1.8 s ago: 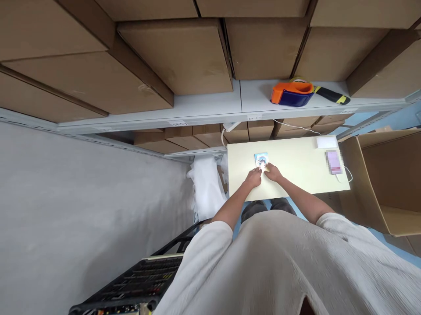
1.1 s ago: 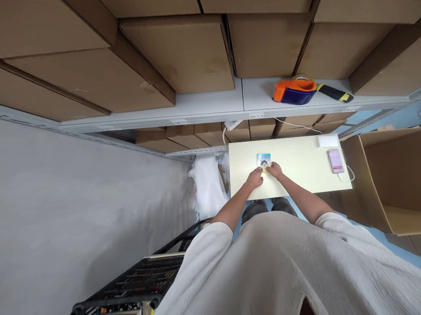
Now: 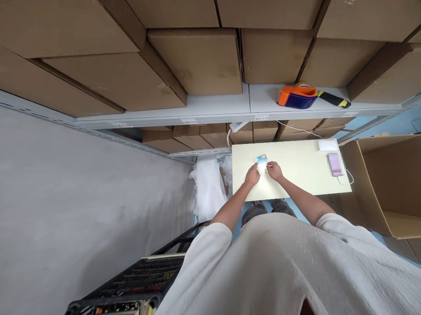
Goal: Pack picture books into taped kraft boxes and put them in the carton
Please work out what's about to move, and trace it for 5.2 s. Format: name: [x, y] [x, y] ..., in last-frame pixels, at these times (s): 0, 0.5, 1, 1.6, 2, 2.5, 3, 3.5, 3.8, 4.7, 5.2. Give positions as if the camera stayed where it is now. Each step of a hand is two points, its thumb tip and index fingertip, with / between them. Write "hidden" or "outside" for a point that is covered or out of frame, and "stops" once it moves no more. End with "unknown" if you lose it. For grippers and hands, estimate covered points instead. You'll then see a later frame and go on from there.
small picture book with blue and yellow cover: [262, 164] [260, 164] [261, 165] [261, 162] [258, 162] [255, 161] [244, 157] [241, 154] stops
left hand: [256, 171]/[259, 163] [258, 180]/[261, 172] [258, 180]/[261, 171] [257, 171]/[258, 161] [255, 179]/[260, 170] [253, 180]/[257, 170] [244, 178]/[245, 165] [243, 176]/[242, 163] [243, 177]/[242, 162] [281, 169]/[282, 156] [289, 172]/[289, 160]
right hand: [268, 166]/[266, 165] [264, 176]/[264, 172] [266, 171]/[267, 167] [264, 166]/[262, 165] [264, 177]/[262, 171] [266, 181]/[260, 169] [253, 179]/[247, 166] [251, 177]/[244, 163] [255, 178]/[250, 163] [330, 107]/[332, 101] [338, 115]/[340, 111]

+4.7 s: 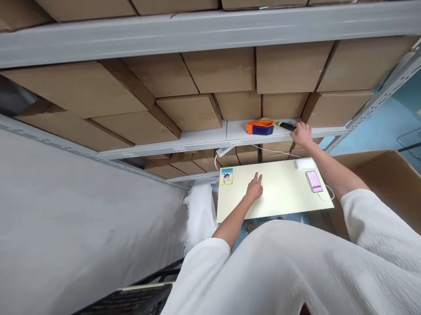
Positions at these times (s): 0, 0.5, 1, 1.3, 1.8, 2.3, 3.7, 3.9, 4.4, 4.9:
black and yellow utility knife: [287, 126] [295, 130] [303, 178] [302, 183] [301, 181] [304, 187] stops
orange and blue tape dispenser: [260, 127] [260, 127] [260, 127] [260, 127] [260, 127] [260, 127] [290, 183] [292, 186] [292, 185] [295, 187]
left hand: [261, 187]/[262, 175] [268, 190]/[268, 179] [274, 191]/[275, 182] [274, 195]/[275, 186] [269, 196]/[270, 188] [260, 188]/[261, 180] [264, 196]/[266, 189] [263, 197]/[265, 191] [260, 199]/[262, 192] [249, 197]/[250, 190]
right hand: [291, 132]/[292, 127] [297, 138]/[299, 134] [304, 184]/[306, 183] [304, 190]/[304, 187] [300, 182]/[300, 179] [271, 138]/[270, 127] [290, 191]/[291, 189] [291, 194]/[292, 192] [291, 196]/[292, 193] [273, 184]/[273, 181]

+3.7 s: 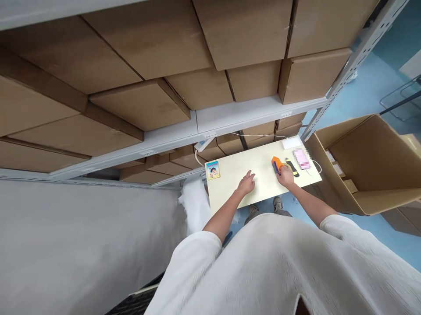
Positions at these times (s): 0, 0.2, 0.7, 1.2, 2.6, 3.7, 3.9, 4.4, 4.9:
left hand: [253, 183]/[255, 175] [252, 184]/[254, 178] [250, 187]/[251, 179] [238, 187]/[239, 179] [188, 229]/[185, 224] [204, 214]/[202, 211] [204, 215]/[202, 212] [203, 215]/[201, 211] [200, 216]/[199, 212]
right hand: [278, 173]/[279, 171] [280, 176]/[281, 173] [280, 177]/[281, 174] [260, 170]/[261, 167] [186, 198]/[187, 196] [202, 191]/[201, 187] [201, 192]/[200, 187] [195, 189]/[193, 188] [194, 188]/[193, 189]

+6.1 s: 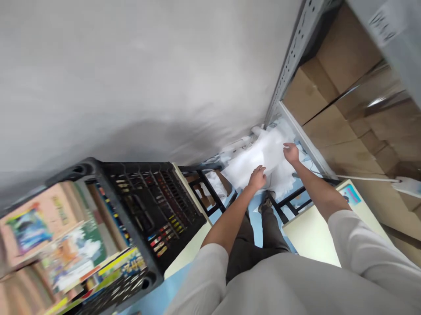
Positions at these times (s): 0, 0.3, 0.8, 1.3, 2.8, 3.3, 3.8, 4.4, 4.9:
small picture book with blue and yellow cover: [348, 196] [348, 196] [348, 196] [348, 196] [348, 196] [342, 199] [343, 201] [374, 258] [340, 257]
white foam wrapping sheet: [264, 158] [283, 170] [329, 229] [335, 246] [321, 241] stops
left hand: [264, 175]/[266, 169] [276, 184]/[282, 174] [318, 232]/[326, 220] [318, 252]/[321, 239] [310, 223]/[328, 207] [308, 223]/[327, 207] [306, 220]/[327, 207] [314, 229]/[323, 220] [313, 258]/[322, 246]
right hand: [285, 149]/[283, 145] [302, 161]/[302, 152] [349, 239]/[352, 225] [346, 270]/[346, 254] [332, 219]/[332, 212] [330, 204]/[331, 205] [333, 207]/[333, 206] [361, 265]/[357, 262] [329, 267]/[329, 261]

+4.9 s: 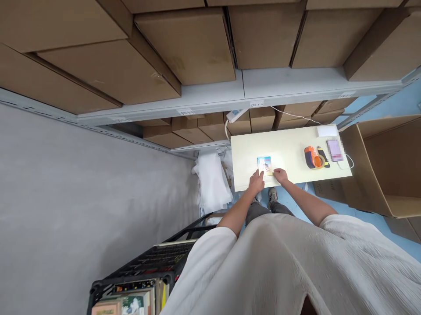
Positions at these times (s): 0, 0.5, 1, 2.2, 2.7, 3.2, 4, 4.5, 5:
small picture book with blue and yellow cover: [265, 166] [265, 165] [262, 165] [263, 165] [265, 163] [257, 162] [258, 165] [266, 160] [267, 161]
white foam wrapping sheet: [264, 171] [269, 169] [269, 169] [264, 168] [265, 165] [258, 164] [259, 166] [266, 161] [267, 162]
left hand: [262, 182]/[263, 171] [269, 181]/[273, 170] [268, 182]/[272, 170] [260, 179]/[264, 170] [265, 171]/[267, 168] [257, 170]/[258, 170] [253, 177]/[256, 170] [262, 173]/[266, 167] [282, 170]/[285, 165]
right hand: [275, 174]/[274, 171] [279, 170]/[282, 168] [281, 171]/[281, 169] [271, 171]/[270, 169] [268, 169]/[271, 169] [259, 170]/[260, 170] [261, 172]/[261, 168] [273, 166]/[273, 162] [320, 162]/[318, 157]

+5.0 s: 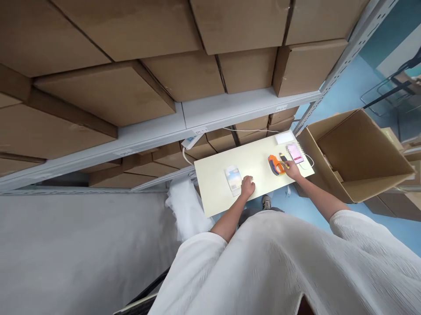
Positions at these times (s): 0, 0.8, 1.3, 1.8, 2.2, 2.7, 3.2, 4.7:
black and yellow utility knife: [284, 160] [285, 160] [281, 151] [236, 175] [223, 183] [219, 178] [225, 195] hidden
left hand: [252, 184]/[254, 178] [253, 184]/[255, 178] [252, 182]/[253, 176] [227, 194]/[228, 188] [215, 204]/[217, 195] [215, 208]/[218, 198] [216, 207]/[219, 196] [237, 188]/[239, 181]
right hand: [285, 167]/[283, 163] [289, 169]/[288, 165] [280, 160]/[279, 153] [241, 181]/[240, 179] [227, 184]/[231, 189] [223, 179]/[227, 183] [229, 194]/[234, 199] unknown

